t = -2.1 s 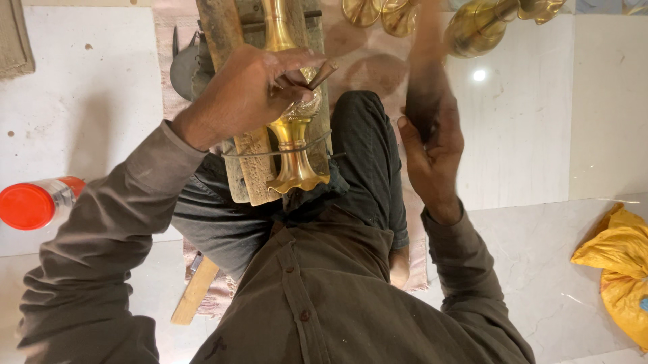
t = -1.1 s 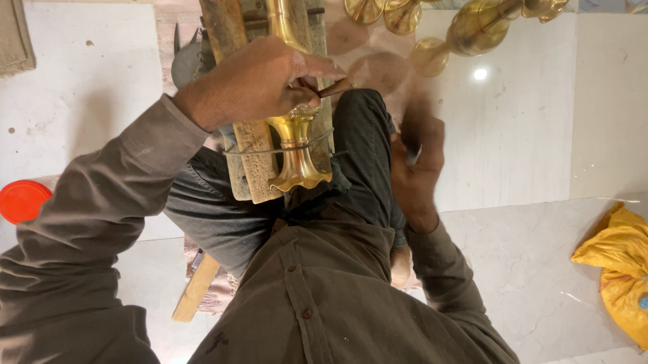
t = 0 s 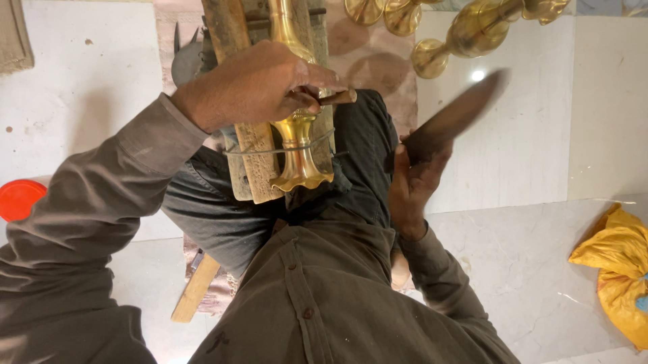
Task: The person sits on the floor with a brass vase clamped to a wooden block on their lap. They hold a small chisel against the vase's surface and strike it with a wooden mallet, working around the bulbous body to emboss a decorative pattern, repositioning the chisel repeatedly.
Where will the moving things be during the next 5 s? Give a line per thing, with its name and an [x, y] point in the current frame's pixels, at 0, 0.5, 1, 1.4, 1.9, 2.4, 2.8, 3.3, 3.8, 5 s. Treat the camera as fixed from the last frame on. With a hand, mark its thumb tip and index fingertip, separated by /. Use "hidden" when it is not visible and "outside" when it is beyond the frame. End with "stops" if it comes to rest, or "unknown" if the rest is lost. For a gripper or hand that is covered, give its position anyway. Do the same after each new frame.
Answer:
wooden mallet: [450, 121] [444, 124] [444, 120] [377, 118] [418, 127] [454, 132] [395, 118] [376, 114] [376, 122] [372, 115]
small metal chisel: [331, 99] [328, 102] [323, 107] [323, 107] [326, 106] [322, 110] [317, 112] [299, 116] [239, 130] [242, 106]
left hand: [314, 107]/[341, 82] [306, 104]/[334, 88] [307, 111]/[334, 94] [311, 112]/[341, 94] [311, 109]/[342, 94] [304, 111]/[334, 98] [297, 117]/[328, 99] [292, 110]/[309, 104] [249, 122]/[227, 104] [257, 111]/[240, 96]
right hand: [397, 147]/[419, 123] [397, 147]/[427, 122] [407, 147]/[445, 127] [392, 150]/[417, 124] [405, 149]/[434, 124] [406, 148]/[418, 133] [403, 150]/[423, 132] [396, 151]/[407, 122] [348, 161]/[357, 146] [359, 145]/[364, 128]

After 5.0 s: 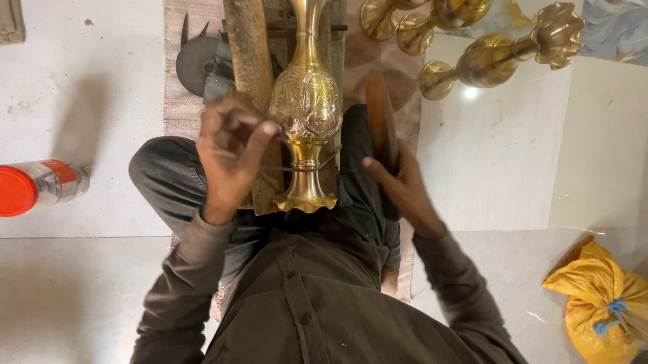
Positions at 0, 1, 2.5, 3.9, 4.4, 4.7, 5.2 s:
wooden mallet: [383, 136] [383, 44] [329, 74] [297, 91] [362, 104] [345, 111] [320, 120]
small metal chisel: [258, 119] [296, 92] [281, 107] [290, 120] hidden hidden hidden
left hand: [272, 125]/[257, 110] [305, 105]/[297, 63] [297, 112]/[272, 79] [302, 122]/[285, 103] [303, 125]/[287, 106] [306, 126]/[292, 111] [305, 129]/[298, 119]
right hand: [367, 166]/[372, 148] [435, 86]/[406, 41] [385, 80]/[341, 55] [377, 103]/[331, 82] [371, 119]/[337, 97] [374, 118]/[338, 99] [385, 124]/[350, 106]

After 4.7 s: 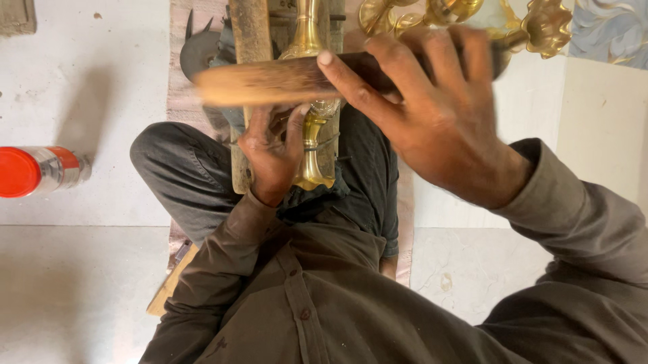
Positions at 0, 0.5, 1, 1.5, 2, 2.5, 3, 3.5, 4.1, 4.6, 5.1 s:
wooden mallet: [339, 77] [316, 90] [339, 95] [343, 104] [372, 101] [360, 114] [376, 112] [376, 110] [364, 120] [366, 121] [374, 99]
small metal chisel: hidden hidden hidden hidden hidden hidden [312, 116] [322, 106] hidden hidden [317, 101]
left hand: [303, 108]/[290, 92] [303, 112]/[296, 100] [307, 116]/[303, 109] [305, 120]/[301, 114] [304, 120]/[301, 115] [311, 125]/[307, 113] [305, 122]/[309, 116] [316, 117]/[332, 91] [311, 115]/[319, 101] [316, 114]/[323, 99] [310, 114]/[321, 89]
right hand: [367, 85]/[332, 62] [379, 95]/[344, 75] [397, 102]/[363, 86] [400, 105]/[388, 86] [399, 116]/[368, 102] [409, 121]/[386, 108] [409, 142]/[405, 118] [392, 151]/[396, 120] [418, 144]/[408, 124] [419, 152]/[418, 125] [418, 140]/[411, 105]

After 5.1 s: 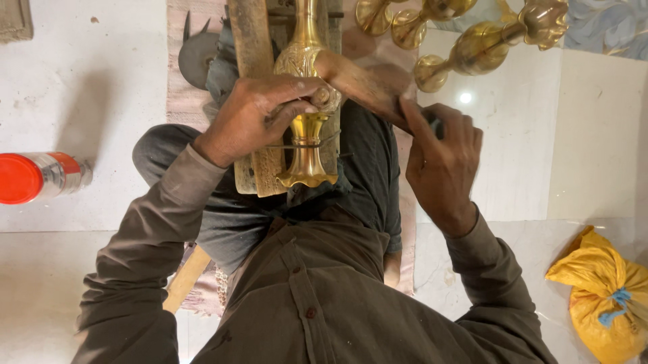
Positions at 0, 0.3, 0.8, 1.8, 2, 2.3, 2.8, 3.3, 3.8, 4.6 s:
wooden mallet: [375, 94] [369, 100] [383, 80] [371, 62] [370, 62] [373, 62] [400, 100] [384, 123] [403, 138] [453, 203]
small metal chisel: [318, 98] [315, 94] [310, 87] [301, 79] [302, 78] [313, 82] [333, 88] [339, 107] [340, 115] [344, 124]
left hand: [312, 112]/[322, 86] [312, 112]/[322, 91] [313, 95]/[322, 69] [307, 97]/[308, 62] [309, 95]/[309, 57] [312, 98]/[316, 67] [320, 102]/[342, 76] [322, 106]/[355, 92] [326, 114]/[354, 105] [324, 119]/[357, 115]
right hand: [419, 134]/[412, 99] [415, 130]/[417, 100] [413, 130]/[411, 90] [417, 105]/[404, 66] [420, 104]/[411, 60] [424, 103]/[428, 64] [410, 142]/[422, 105] [387, 167]/[397, 130] [399, 171]/[425, 152] [389, 182]/[425, 167]

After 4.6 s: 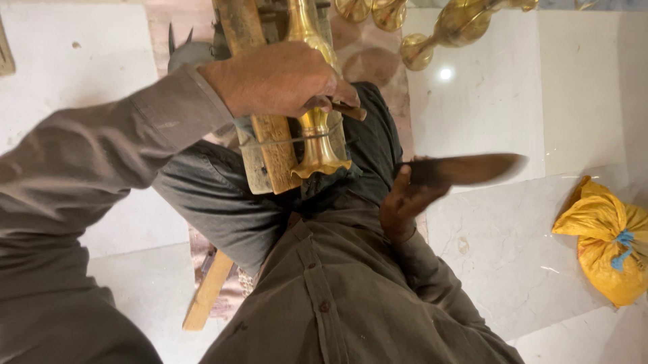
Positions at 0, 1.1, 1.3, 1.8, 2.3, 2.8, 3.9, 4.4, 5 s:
wooden mallet: [461, 170] [413, 136] [391, 129] [432, 154] [450, 184] [378, 121] [383, 145] [379, 114] [367, 100]
small metal chisel: [345, 109] [341, 110] [341, 111] [337, 112] [340, 117] [336, 112] [333, 122] [291, 37] [311, 27]
left hand: [324, 107]/[357, 99] [325, 109]/[355, 104] [326, 112]/[354, 105] [317, 108]/[349, 110] [322, 105]/[351, 109] [314, 105]/[349, 106] [305, 104]/[344, 113] [292, 55]/[297, 23] [314, 49]/[313, 10]
right hand: [395, 160]/[429, 139] [403, 158]/[434, 142] [398, 158]/[421, 137] [407, 156]/[448, 143] [398, 155]/[408, 142] [382, 159]/[396, 125] [394, 163]/[404, 144] [383, 158]/[394, 120] [379, 144]/[387, 103]

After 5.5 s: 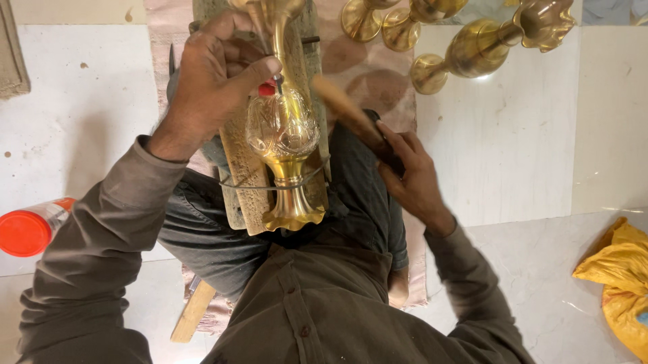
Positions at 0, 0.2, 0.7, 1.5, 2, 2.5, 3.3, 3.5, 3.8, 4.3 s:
wooden mallet: [361, 124] [358, 108] [329, 68] [318, 65] [367, 85] [406, 57] [412, 42] [411, 41] [378, 84] [404, 82]
small metal chisel: [271, 59] [275, 61] [227, 59] [229, 68] [284, 58] [312, 67] [307, 62] [309, 66] [320, 62] [327, 73]
left hand: [274, 66]/[267, 40] [280, 65]/[271, 40] [240, 35]/[220, 16] [238, 43]/[218, 26] [288, 70]/[298, 30] [304, 85]/[326, 47] [303, 83]/[320, 43] [302, 87]/[320, 54] [311, 79]/[328, 38] [317, 92]/[334, 53]
right hand: [380, 164]/[382, 122] [390, 146]/[382, 101] [304, 127]/[305, 79] [295, 147]/[305, 66] [353, 127]/[365, 101] [398, 111]/[397, 79] [402, 98]/[404, 56] [404, 95]/[412, 47] [389, 132]/[390, 87] [394, 127]/[400, 87]

